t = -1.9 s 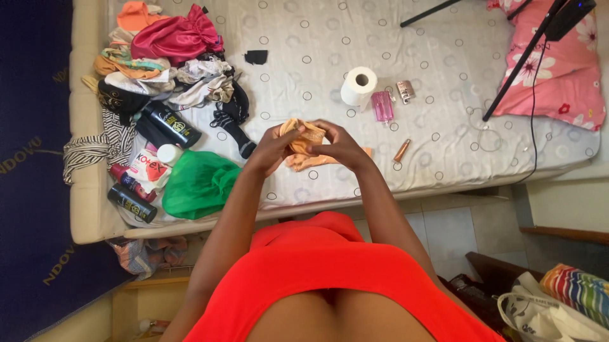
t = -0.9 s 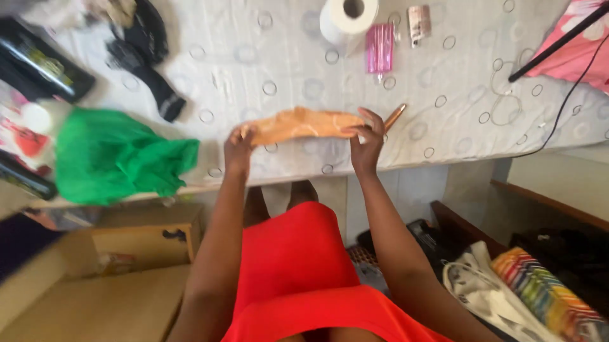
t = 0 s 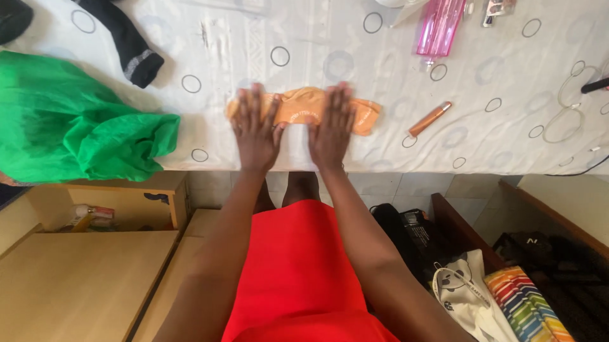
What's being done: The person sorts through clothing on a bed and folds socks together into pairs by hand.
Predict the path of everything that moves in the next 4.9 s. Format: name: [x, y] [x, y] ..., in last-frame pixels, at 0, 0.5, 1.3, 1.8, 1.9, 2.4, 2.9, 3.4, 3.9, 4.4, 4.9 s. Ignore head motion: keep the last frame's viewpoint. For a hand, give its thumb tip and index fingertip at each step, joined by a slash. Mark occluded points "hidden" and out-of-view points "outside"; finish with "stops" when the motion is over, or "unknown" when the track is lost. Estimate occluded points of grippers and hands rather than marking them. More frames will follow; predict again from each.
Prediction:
orange socks with white lettering: [303, 106] [296, 109] [314, 111] [320, 109] [324, 110] [332, 109] [349, 105] [356, 107] [369, 108] [368, 107] [365, 114]
left hand: [288, 123]/[279, 96] [243, 115]/[230, 111] [252, 131]/[260, 112] [272, 121]/[274, 114] [272, 123]/[283, 110] [285, 113]/[295, 106] [326, 112]/[325, 86] [314, 107]/[312, 103] [353, 114]/[336, 110] [342, 113]/[347, 108] [359, 124]/[358, 107]
right hand: [310, 112]/[335, 85] [339, 108]/[364, 86] [268, 123]/[268, 114] [268, 131]/[277, 115] [275, 126]/[291, 117] [280, 119]/[297, 118] [315, 123]/[329, 113] [329, 117]/[342, 111] [352, 125]/[371, 111] [361, 114]/[373, 111] [375, 118]/[376, 108]

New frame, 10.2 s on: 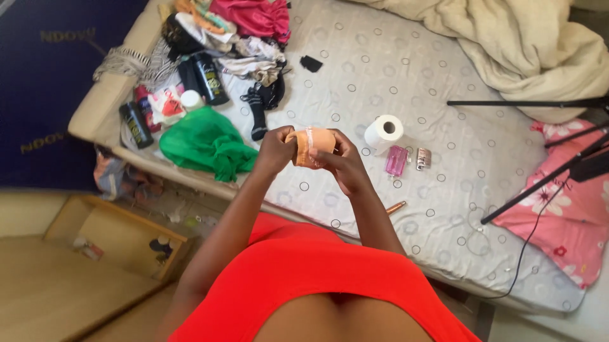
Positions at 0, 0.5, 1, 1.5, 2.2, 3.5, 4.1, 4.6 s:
orange socks with white lettering: [313, 146] [290, 161] [234, 143] hidden hidden hidden hidden hidden
green fabric bag: [206, 143] [206, 143] [176, 148] [153, 126] [171, 117] [184, 121] stops
black sock with grey stripes: [256, 114] [256, 114] [256, 114] [256, 114] [256, 114] [229, 125] [231, 150] [231, 142]
white striped sock: [243, 66] [243, 66] [243, 66] [243, 66] [243, 66] [243, 66] [229, 97] [232, 84]
pink satin bonnet: [255, 16] [255, 16] [255, 16] [255, 16] [255, 16] [255, 16] [255, 16] [243, 29]
white ruffled underwear: [259, 49] [259, 49] [259, 49] [259, 49] [259, 49] [259, 49] [259, 49] [238, 56]
small cream patterned cloth: [265, 72] [265, 72] [265, 72] [265, 72] [265, 72] [265, 72] [247, 98] [222, 113]
left hand: [300, 136]/[297, 144] [244, 168]/[243, 170] [202, 164]/[193, 164] [157, 125]/[158, 121] [195, 133]/[192, 130] [209, 88]/[210, 91] [219, 110]/[216, 110] [219, 105]/[217, 107]
right hand: [316, 149]/[315, 134] [287, 158]/[290, 147] [232, 143]/[243, 130] [189, 141]/[185, 142] [248, 133]/[244, 131] [216, 82]/[213, 81] [248, 117]/[243, 116] [243, 68]/[246, 51]

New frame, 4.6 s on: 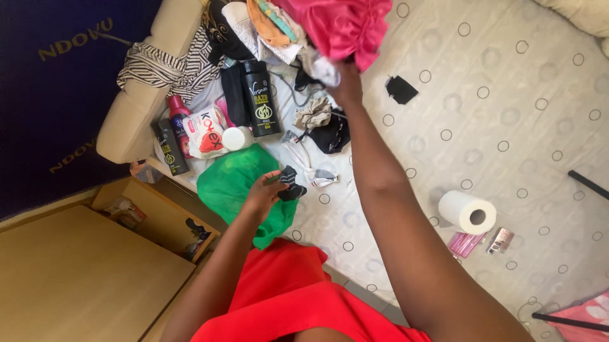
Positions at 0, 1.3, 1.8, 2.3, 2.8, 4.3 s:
pink satin bonnet: [341, 27] [327, 93] [390, 3] stops
plain orange socks: [267, 24] [267, 24] [267, 24] [267, 24] [249, 37] [256, 154]
coral knit top: hidden [327, 5] [305, 0] outside stops
cream and teal bikini top: [287, 24] [287, 24] [287, 24] [327, 3] [356, 12] [356, 12]
white ruffled underwear: [322, 68] [308, 142] stops
left hand: [284, 185]/[281, 174] [283, 179]/[284, 172] [279, 181]/[280, 175] [273, 181]/[274, 175] [273, 180]/[272, 175] [251, 149]/[259, 145]
right hand: [325, 88]/[336, 61] [345, 99]/[342, 92] [300, 25]/outside [354, 9]/outside [256, 45]/[262, 33] [251, 62]/[249, 44]

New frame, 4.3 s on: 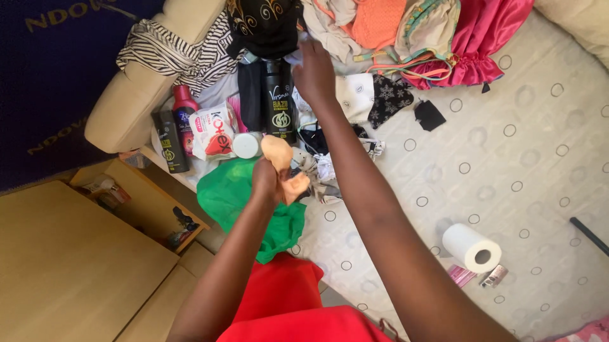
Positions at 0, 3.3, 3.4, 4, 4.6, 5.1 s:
plain orange socks: [285, 167] [249, 182] [251, 185] [244, 184] [234, 193] [238, 198]
white ruffled underwear: [328, 165] [328, 165] [328, 165] [328, 165] [328, 165] [339, 148]
large white garment: [330, 27] hidden [362, 7] [371, 25] [459, 24] [386, 5]
left hand: [275, 154]/[283, 152] [278, 193]/[281, 190] [279, 195]/[282, 190] [273, 190]/[279, 188] [268, 191]/[275, 192] [269, 189]/[275, 189]

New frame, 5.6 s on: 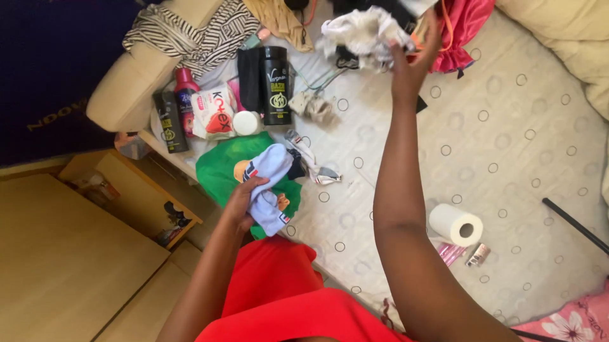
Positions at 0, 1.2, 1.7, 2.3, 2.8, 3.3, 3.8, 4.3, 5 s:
black sock with grey stripes: [296, 165] [296, 165] [296, 165] [324, 155] [362, 151] stops
plain orange socks: [245, 173] [243, 255] [186, 261] [171, 272] [257, 295] outside outside outside outside
light blue Fila socks: [269, 185] [280, 230] [318, 205] [360, 202] stops
white ruffled underwear: [366, 33] [341, 63] stops
black strappy underwear: [366, 8] outside stops
white printed cloth: [417, 6] outside stops
left hand: [265, 179]/[270, 180] [257, 254]/[261, 238] [181, 249]/[200, 242] [166, 264]/[190, 250] [246, 277]/[280, 280] [324, 335]/[327, 306] outside outside outside
right hand: [388, 48]/[420, 27] [287, 238]/[295, 220] [306, 210]/[320, 203] [317, 187]/[317, 181] [318, 298]/[316, 284] outside outside outside outside

